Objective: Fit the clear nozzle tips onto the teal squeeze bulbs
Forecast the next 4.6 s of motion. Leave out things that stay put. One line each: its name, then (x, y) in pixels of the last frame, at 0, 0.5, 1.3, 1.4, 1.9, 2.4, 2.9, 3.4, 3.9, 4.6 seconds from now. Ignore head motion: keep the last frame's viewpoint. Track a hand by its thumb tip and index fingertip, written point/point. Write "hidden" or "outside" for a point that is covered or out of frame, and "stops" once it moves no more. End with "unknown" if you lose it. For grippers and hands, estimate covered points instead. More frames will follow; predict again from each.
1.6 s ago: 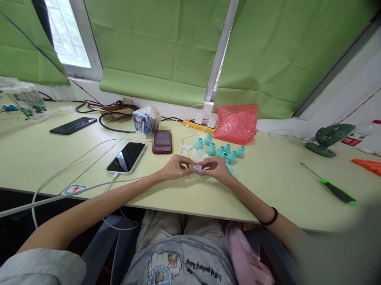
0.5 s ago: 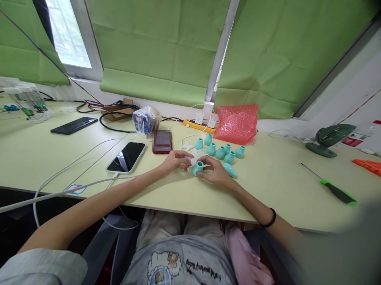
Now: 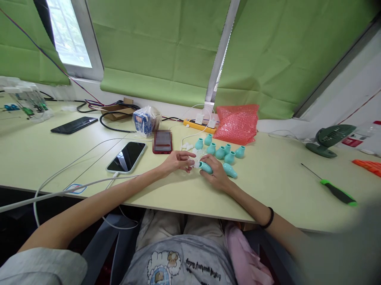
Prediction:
teal squeeze bulb: (205, 167) (204, 170) (205, 173) (204, 172) (181, 152) (196, 158) (210, 163) (222, 157) (225, 153) (221, 155)
clear plastic connector: (194, 162) (195, 166) (196, 173) (196, 170) (176, 140) (192, 148) (208, 156) (224, 147) (226, 142) (215, 148)
left hand: (195, 163)/(197, 159) (199, 168)/(194, 164) (197, 176)/(197, 174) (197, 174)/(198, 172) (270, 215)/(287, 223) (204, 168)/(213, 164) (186, 161)/(193, 159) (203, 172)/(212, 162) (203, 161)/(214, 155) (203, 165)/(207, 159)
right hand: (202, 170)/(199, 165) (202, 172)/(199, 171) (199, 182)/(202, 182) (198, 180)/(202, 180) (171, 145)/(176, 150) unknown

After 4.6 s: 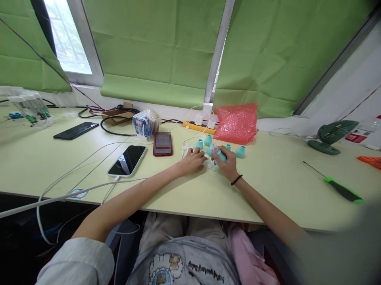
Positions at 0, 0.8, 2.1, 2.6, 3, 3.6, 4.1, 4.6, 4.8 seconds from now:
teal squeeze bulb: (221, 156) (212, 160) (212, 161) (212, 165) (211, 164) (211, 166) (212, 166) (218, 165) (234, 149)
clear plastic connector: (215, 149) (206, 156) (206, 156) (206, 155) (206, 154) (205, 155) (206, 155) (211, 153) (235, 136)
translucent nozzle tip: hidden (200, 147) (201, 152) (202, 151) (204, 148) (204, 149) (203, 150) (207, 148) (235, 128)
left hand: (203, 166)/(208, 160) (201, 147)/(201, 145) (202, 151)/(202, 150) (204, 149)/(204, 149) (206, 147)/(210, 149) (204, 145)/(209, 147) (207, 148)/(211, 150) (209, 148)/(211, 151) (201, 146)/(203, 149)
right hand: (212, 153)/(213, 153) (204, 159)/(204, 157) (204, 158)/(204, 160) (205, 155)/(205, 160) (205, 153)/(206, 158) (205, 155)/(204, 159) (207, 154)/(204, 159) (213, 153)/(208, 156) (235, 139)/(232, 139)

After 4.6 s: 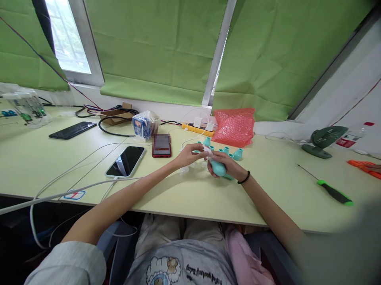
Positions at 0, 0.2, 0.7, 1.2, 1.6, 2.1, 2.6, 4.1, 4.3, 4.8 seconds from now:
teal squeeze bulb: (218, 167) (233, 152) (252, 158) stops
clear plastic connector: (210, 155) (233, 139) (260, 151) stops
translucent nozzle tip: (207, 150) (234, 131) (262, 145) stops
clear plastic connector: hidden hidden hidden hidden (213, 170) (211, 172) (208, 172) (199, 172) stops
left hand: (208, 151)/(210, 153) (201, 148)/(203, 151) (196, 158)/(198, 154) (191, 158)/(197, 158) (202, 164)/(208, 160) (192, 165)/(196, 164) (185, 161)/(187, 162) (196, 171)/(199, 161) (197, 173)/(201, 162) (197, 173)/(200, 169)
right hand: (212, 155)/(207, 158) (234, 142)/(231, 142) (255, 149)/(257, 152) (251, 151)/(257, 147) (251, 146)/(263, 137) (210, 173)/(206, 171) (207, 174)/(203, 173) (199, 177)/(200, 169) stops

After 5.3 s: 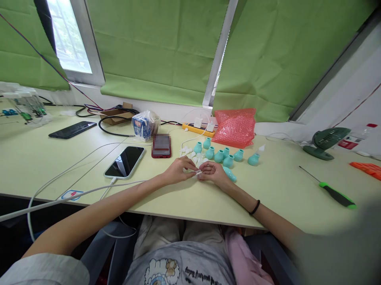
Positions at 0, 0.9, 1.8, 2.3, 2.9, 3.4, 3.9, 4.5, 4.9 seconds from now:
left hand: (197, 174)/(200, 172) (194, 165)/(201, 157) (200, 180)/(194, 180) (199, 180)/(199, 176) (200, 180)/(199, 177) (200, 179)/(197, 178) (199, 176)/(201, 165) (196, 175)/(199, 169) (197, 176)/(198, 170)

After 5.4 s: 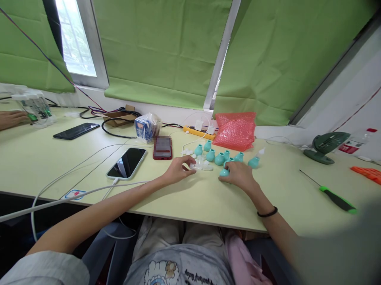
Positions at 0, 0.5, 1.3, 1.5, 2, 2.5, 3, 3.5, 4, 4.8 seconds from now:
teal squeeze bulb: (226, 173) (211, 166) (206, 172) (206, 171) (209, 173) (206, 177) (205, 175) (206, 171) stops
clear plastic connector: (193, 166) (193, 162) (194, 163) (193, 163) (194, 169) (195, 171) (195, 172) (195, 167) (203, 163) (197, 166)
left hand: (197, 171)/(197, 164) (196, 168)/(195, 163) (199, 169)/(197, 169) (197, 169)/(196, 162) (199, 169)/(191, 176) (195, 166)/(187, 178) (197, 169)/(188, 179) (189, 155)/(191, 164) (184, 162)/(193, 156) (192, 164)/(191, 157)
right hand: (221, 175)/(228, 172) (213, 169)/(213, 161) (203, 179)/(206, 168) (201, 178)/(206, 168) (203, 175)/(207, 169) (199, 177)/(202, 171) (194, 180)/(199, 173) (198, 173)/(201, 168) (203, 167)/(204, 165) (201, 172)/(202, 168)

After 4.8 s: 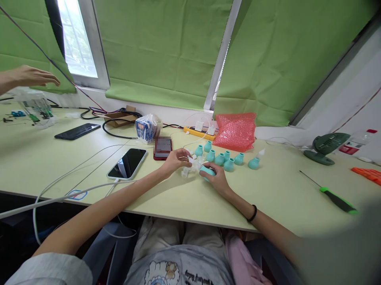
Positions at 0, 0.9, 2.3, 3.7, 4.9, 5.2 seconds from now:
teal squeeze bulb: (208, 172) (210, 173) (212, 174) (240, 164) stops
clear plastic connector: (198, 166) (199, 168) (200, 170) (246, 156) stops
translucent nozzle tip: (190, 160) (192, 165) (194, 168) (249, 152) stops
left hand: (193, 165)/(192, 157) (192, 169)/(193, 162) (194, 174)/(195, 168) (183, 167)/(189, 164) (189, 170)/(197, 166) (188, 169)/(195, 165)
right hand: (201, 172)/(202, 169) (201, 174)/(202, 170) (203, 175)/(204, 177) (244, 154)/(250, 146) (198, 174)/(195, 171) (199, 174)/(195, 172)

